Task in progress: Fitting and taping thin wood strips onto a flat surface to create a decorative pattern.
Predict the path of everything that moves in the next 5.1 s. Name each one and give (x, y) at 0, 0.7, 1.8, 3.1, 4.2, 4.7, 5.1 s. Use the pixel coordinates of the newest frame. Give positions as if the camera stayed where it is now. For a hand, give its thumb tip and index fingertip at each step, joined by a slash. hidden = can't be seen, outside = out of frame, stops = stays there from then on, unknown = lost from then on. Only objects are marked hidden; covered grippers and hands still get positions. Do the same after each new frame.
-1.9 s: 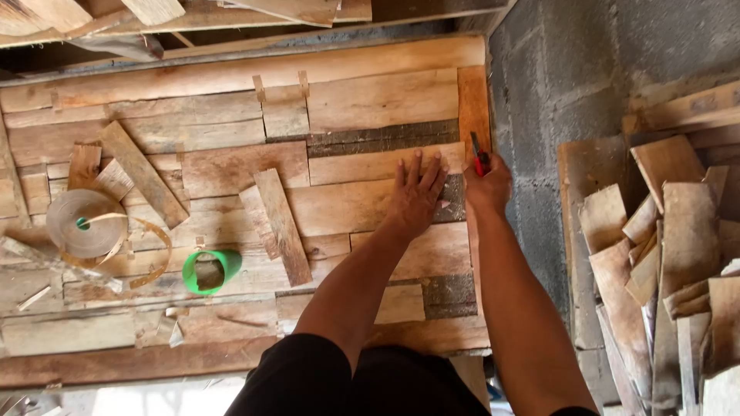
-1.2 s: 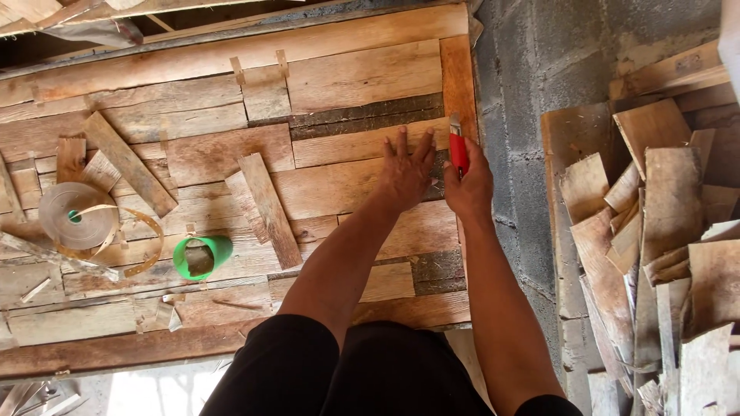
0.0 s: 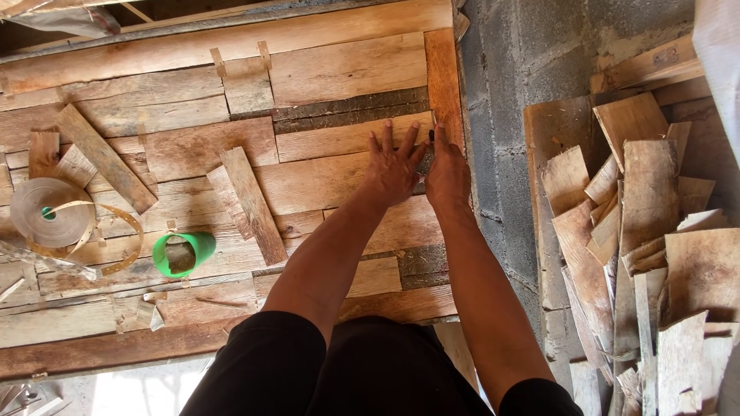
red utility knife: (434, 139) (433, 145) (435, 164) (435, 139) (437, 163) (441, 151) (438, 139)
right hand: (435, 160)/(444, 124) (436, 166)/(443, 133) (440, 186)/(445, 151) (438, 156)/(445, 125) (443, 189)/(445, 149) (445, 167)/(452, 139) (442, 157)/(448, 127)

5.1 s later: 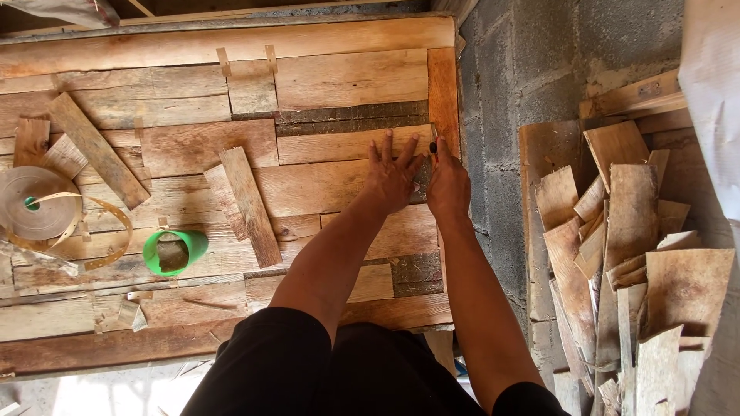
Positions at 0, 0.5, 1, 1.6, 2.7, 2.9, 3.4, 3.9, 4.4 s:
red utility knife: (434, 148) (432, 149) (432, 146) (433, 156) (448, 133) (454, 129) (463, 131) (508, 211) (497, 229)
thin wood sliver offcut: hidden hidden hidden hidden (433, 139) (432, 144) (437, 142) (478, 206) hidden
left hand: (419, 187)/(425, 154) (418, 187)/(426, 152) (419, 181)/(426, 150) (419, 182)/(426, 148) (421, 184)/(427, 146) (419, 182)/(424, 144) (421, 184)/(424, 144) (427, 181)/(424, 145) (424, 210)/(421, 169)
right hand: (438, 166)/(444, 137) (435, 169)/(442, 138) (437, 166)/(440, 134) (439, 183)/(443, 147) (433, 157)/(433, 141) (434, 153)/(436, 149) (449, 149)/(450, 150) (488, 221)/(490, 213) (478, 247)/(480, 234)

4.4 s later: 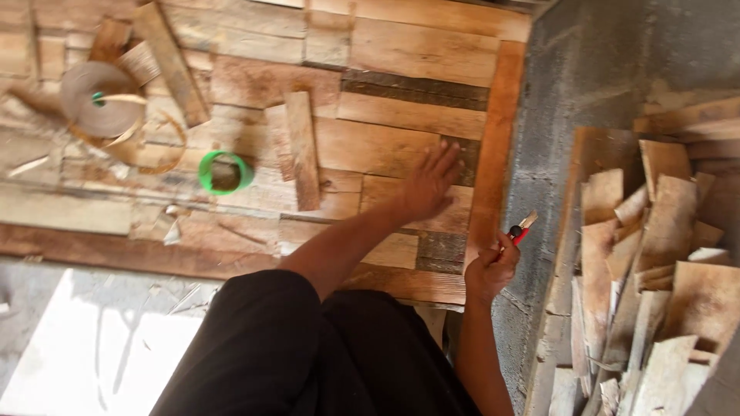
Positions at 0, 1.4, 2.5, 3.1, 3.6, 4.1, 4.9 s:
red utility knife: (518, 233) (258, 255) hidden hidden (241, 255) stops
short piece of brown paper tape: hidden hidden (184, 238) (182, 231) (185, 222) (194, 197) (219, 194)
left hand: (455, 200)/(461, 161) (191, 224)/(184, 215) (177, 237)/(183, 228) (174, 230)/(178, 223) (188, 222)/(178, 201) (181, 195)/(170, 184) (218, 182)/(198, 175)
right hand: (497, 247)/(501, 235) (276, 261)/(270, 248) (184, 243)/(191, 233) (180, 240)/(182, 240) (186, 235)/(187, 223) (202, 197)/(205, 186) (213, 205)/(213, 197)

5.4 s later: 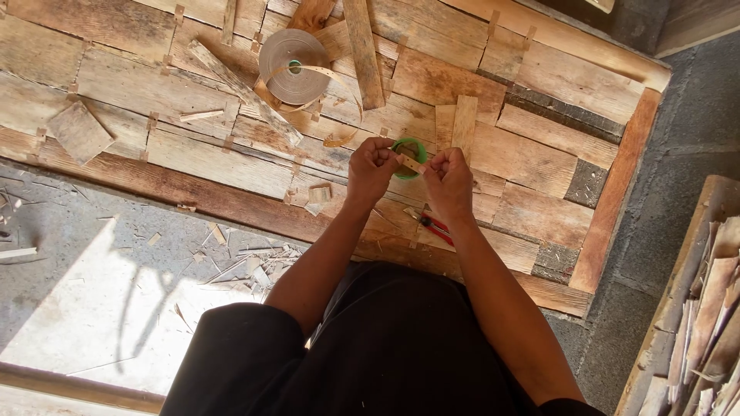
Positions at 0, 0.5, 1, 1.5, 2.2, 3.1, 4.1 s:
short piece of brown paper tape: (412, 164) (405, 164) (403, 169) (403, 167) (401, 168) (439, 170) (491, 131)
left hand: (401, 156)/(393, 142) (400, 157)/(397, 137) (391, 145)/(389, 134) (394, 164)/(382, 151) (394, 166)/(388, 153) (429, 166)/(414, 149) (486, 171)/(488, 151)
right hand: (422, 165)/(434, 162) (420, 185)/(415, 164) (423, 204)/(409, 175) (426, 187)/(421, 152) (422, 197)/(403, 173) (445, 174)/(441, 174) (495, 126)/(497, 129)

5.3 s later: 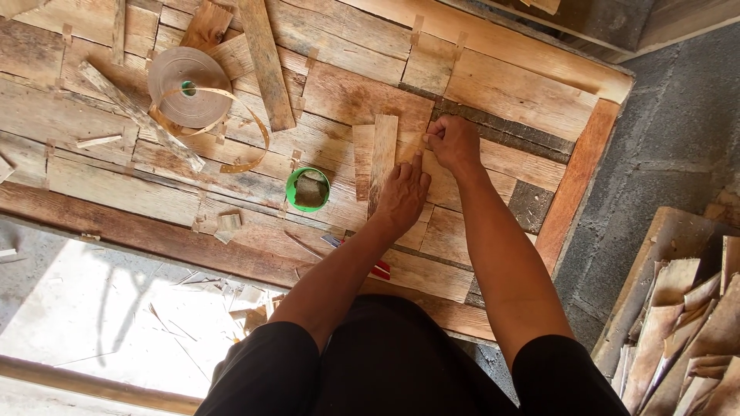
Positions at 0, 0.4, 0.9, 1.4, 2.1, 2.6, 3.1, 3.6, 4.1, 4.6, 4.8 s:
long weathered wood strip: (266, 65) (266, 65) (266, 65) (266, 65) (266, 65) (266, 65) (266, 65) (266, 65) (250, 17) stops
short piece of brown paper tape: (421, 146) (421, 144) (422, 142) (427, 138) (426, 140) (425, 126) stops
left hand: (423, 189)/(420, 176) (422, 193)/(420, 177) (427, 203)/(418, 175) (433, 210)/(421, 171) (427, 212)/(421, 168) (426, 224)/(416, 183) (283, 224)/(273, 214) (270, 152)/(257, 138) (266, 80)/(239, 53) (280, 78)/(233, 35) (281, 80)/(233, 30)
right hand: (424, 138)/(430, 137) (422, 135)/(435, 134) (418, 151)/(435, 129) (421, 137)/(441, 128) (419, 143)/(442, 127) (439, 151)/(441, 129) (417, 253)/(427, 232) (398, 304)/(410, 291) (394, 312)/(408, 302) stops

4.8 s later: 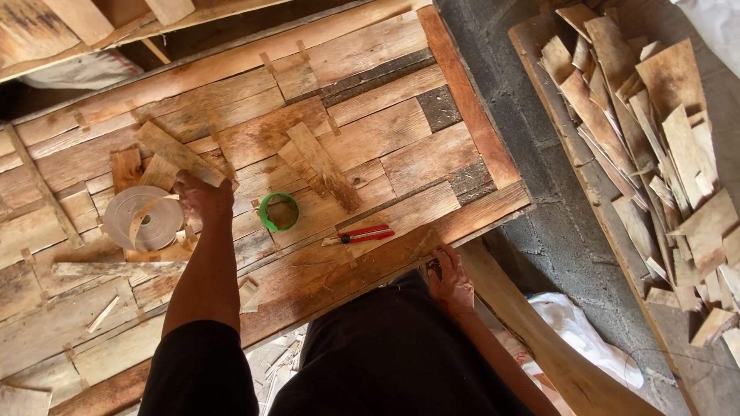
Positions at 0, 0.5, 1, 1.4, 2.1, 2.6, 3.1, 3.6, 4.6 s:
long weathered wood strip: (185, 157) (181, 144) (241, 127) (379, 166) (404, 132) (385, 85) (370, 84) (368, 84) (366, 91)
left hand: (230, 182)/(179, 172) (189, 166)/(194, 178) (232, 168)/(243, 167) (341, 188)/(357, 189) (370, 165)/(371, 131) (352, 141)/(334, 122) (354, 131)/(334, 116) stops
right hand: (432, 272)/(437, 250) (435, 269)/(439, 250) (426, 227)/(425, 209) (408, 168)/(414, 144) (440, 122)/(441, 112) (419, 70)/(424, 63) (402, 73)/(408, 66) (401, 74)/(405, 68) (407, 81)/(404, 80)

